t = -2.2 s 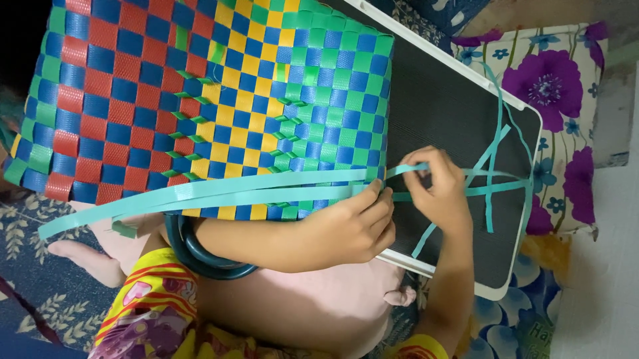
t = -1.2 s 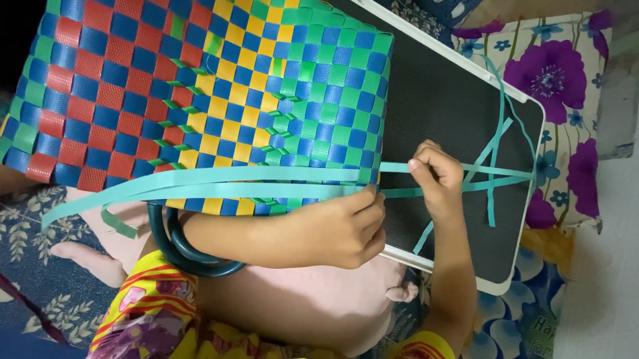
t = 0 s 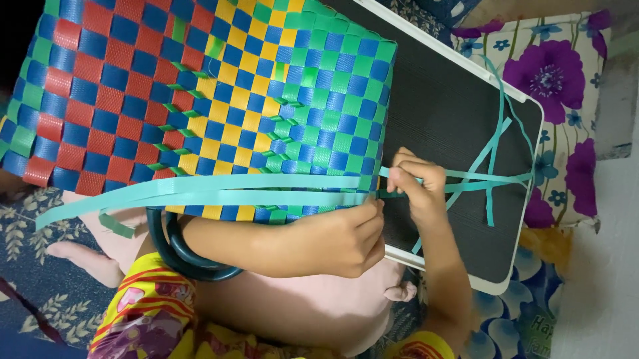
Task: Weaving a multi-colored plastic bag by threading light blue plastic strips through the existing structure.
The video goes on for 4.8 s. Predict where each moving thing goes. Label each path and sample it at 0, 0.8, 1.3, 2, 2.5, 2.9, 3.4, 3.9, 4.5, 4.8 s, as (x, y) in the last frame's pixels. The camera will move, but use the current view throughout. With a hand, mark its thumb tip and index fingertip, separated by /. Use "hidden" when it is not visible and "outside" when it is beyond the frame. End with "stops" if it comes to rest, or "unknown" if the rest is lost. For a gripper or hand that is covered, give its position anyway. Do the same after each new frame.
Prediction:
long light blue plastic strip: (474, 177) (463, 163) (465, 173) (466, 169) (466, 166) (464, 170) (461, 175) (459, 169) (462, 183) (454, 194)
left hand: (371, 231)/(379, 231) (363, 246)/(368, 238) (361, 247)/(364, 245) (375, 233)/(365, 243) (374, 232)/(370, 242) (376, 234)/(368, 241) (374, 236)/(373, 243) stops
right hand: (390, 168)/(389, 192) (405, 175)/(398, 183) (394, 175)/(394, 188) (399, 169)/(399, 190) (399, 171)/(414, 193) (394, 163)/(396, 193) (386, 165)/(387, 192) (389, 173)/(390, 189) (394, 172)/(402, 191) (387, 173)/(389, 190)

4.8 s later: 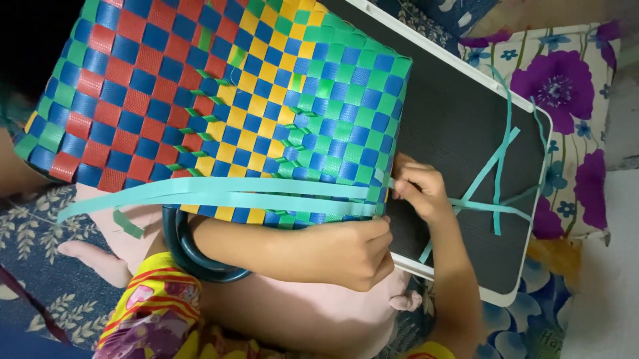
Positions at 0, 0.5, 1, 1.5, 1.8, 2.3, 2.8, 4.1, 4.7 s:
long light blue plastic strip: (461, 203) (457, 201) (450, 206) (440, 212) (435, 215) (434, 216) (432, 203) (407, 179) (394, 184)
right hand: (395, 181)/(396, 198) (400, 186)/(407, 198) (409, 180)/(405, 196) (394, 179)/(395, 198) (391, 193)/(398, 202) (389, 197)/(397, 201) (407, 205)/(415, 212) (388, 162)/(392, 174) (388, 176)/(404, 197)

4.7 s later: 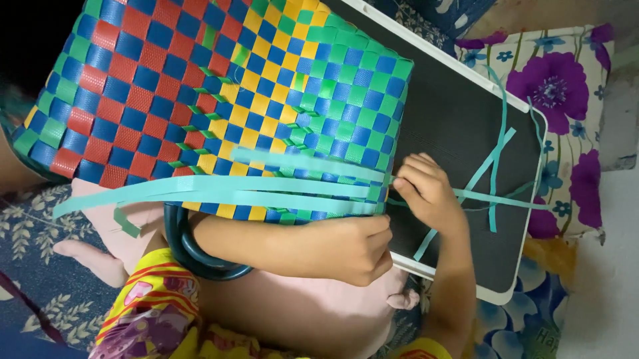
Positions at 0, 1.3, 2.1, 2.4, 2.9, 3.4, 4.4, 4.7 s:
long light blue plastic strip: (394, 181) (383, 172) (362, 154) (356, 139) (339, 150) (329, 147) (315, 162) (306, 165)
right hand: (389, 173)/(404, 194) (397, 188)/(408, 202) (401, 188)/(406, 200) (404, 186)/(408, 200) (401, 183)/(408, 195) (395, 170)/(402, 184) (392, 174)/(399, 188) (382, 168)/(388, 178)

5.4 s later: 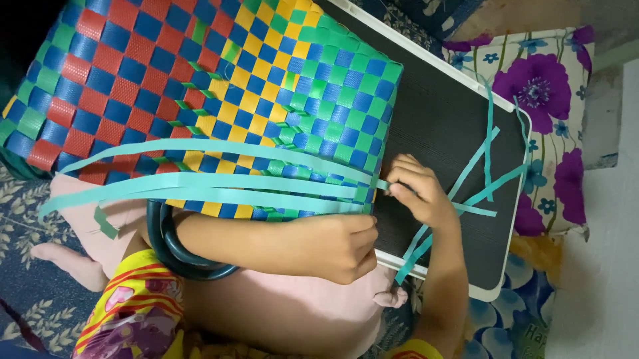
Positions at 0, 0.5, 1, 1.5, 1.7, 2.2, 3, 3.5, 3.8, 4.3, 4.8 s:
multicolored woven plastic bag: (208, 108) (207, 105) (203, 104) (205, 101) (199, 98) (197, 98) (202, 103) (206, 100) stops
long light blue plastic strip: (270, 153) (262, 122) (247, 131) (230, 152) (221, 145) (214, 164) (220, 176) (215, 155) (213, 156) (203, 170) (183, 140)
left hand: (371, 240)/(366, 246) (370, 242)/(369, 249) (372, 243)/(370, 247) (364, 245)/(367, 248) (364, 250)/(365, 249) (374, 242)/(366, 247) (379, 246)/(368, 250) (364, 246)/(366, 248) stops
right hand: (386, 182)/(389, 196) (378, 187)/(381, 198) (373, 185)/(386, 199) (380, 189)/(391, 192) (382, 206)/(391, 200) (383, 173)/(392, 191) (389, 183)/(395, 200) (391, 212)/(385, 204) (395, 197)/(392, 209) (387, 183)/(381, 196) (390, 190)/(387, 200)

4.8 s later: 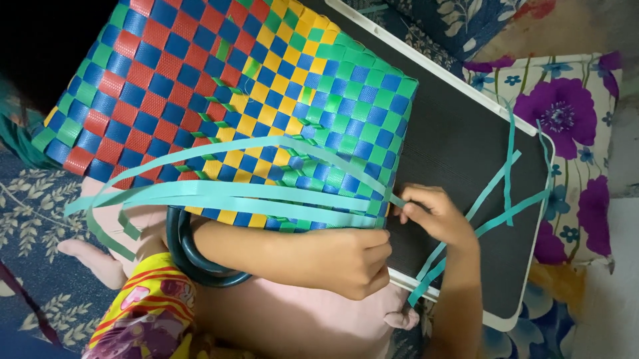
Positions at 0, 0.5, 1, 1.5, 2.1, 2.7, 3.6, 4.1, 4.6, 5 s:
long light blue plastic strip: (205, 150) (196, 164) (178, 121) (172, 123) (166, 147) (164, 156) (171, 183) (179, 158) stops
left hand: (370, 262)/(375, 262) (370, 262)/(371, 265) (370, 261)/(371, 263) (371, 262)/(373, 264) (380, 259)/(374, 264) stops
right hand: (402, 206)/(398, 215) (400, 209)/(399, 211) (397, 207)/(398, 208) (408, 207)/(411, 208) (397, 193)/(391, 192) (406, 190)/(400, 195) (394, 183)/(393, 202) (391, 195)/(391, 211) (390, 196)/(390, 198) (390, 194)/(392, 192)

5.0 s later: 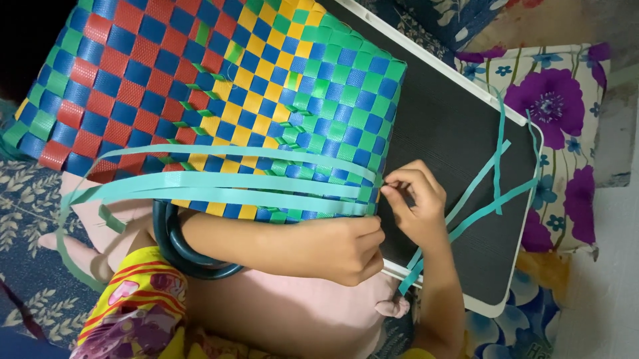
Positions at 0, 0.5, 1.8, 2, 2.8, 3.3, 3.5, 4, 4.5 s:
multicolored woven plastic bag: (214, 106) (213, 104) (219, 107) (219, 108) (220, 109) (219, 112) (219, 112) (231, 113) (243, 114)
long light blue plastic strip: (166, 149) (165, 149) (171, 158) (171, 160) (172, 166) (173, 168) (173, 167) (188, 172) (196, 174)
teal plastic strip: (459, 229) (459, 229) (459, 229) (459, 229) (459, 229) (459, 229) (459, 229) (459, 229) (470, 218)
left hand: (377, 245)/(371, 245) (374, 246)/(373, 246) (366, 238)/(373, 242) stops
right hand: (383, 182)/(385, 180) (383, 181)/(385, 180) (400, 172)/(386, 175) (400, 175)/(385, 178) (405, 174)/(388, 172) (406, 168)/(392, 165) (403, 173)/(391, 167) (467, 154)/(457, 146) (495, 164)/(496, 161)

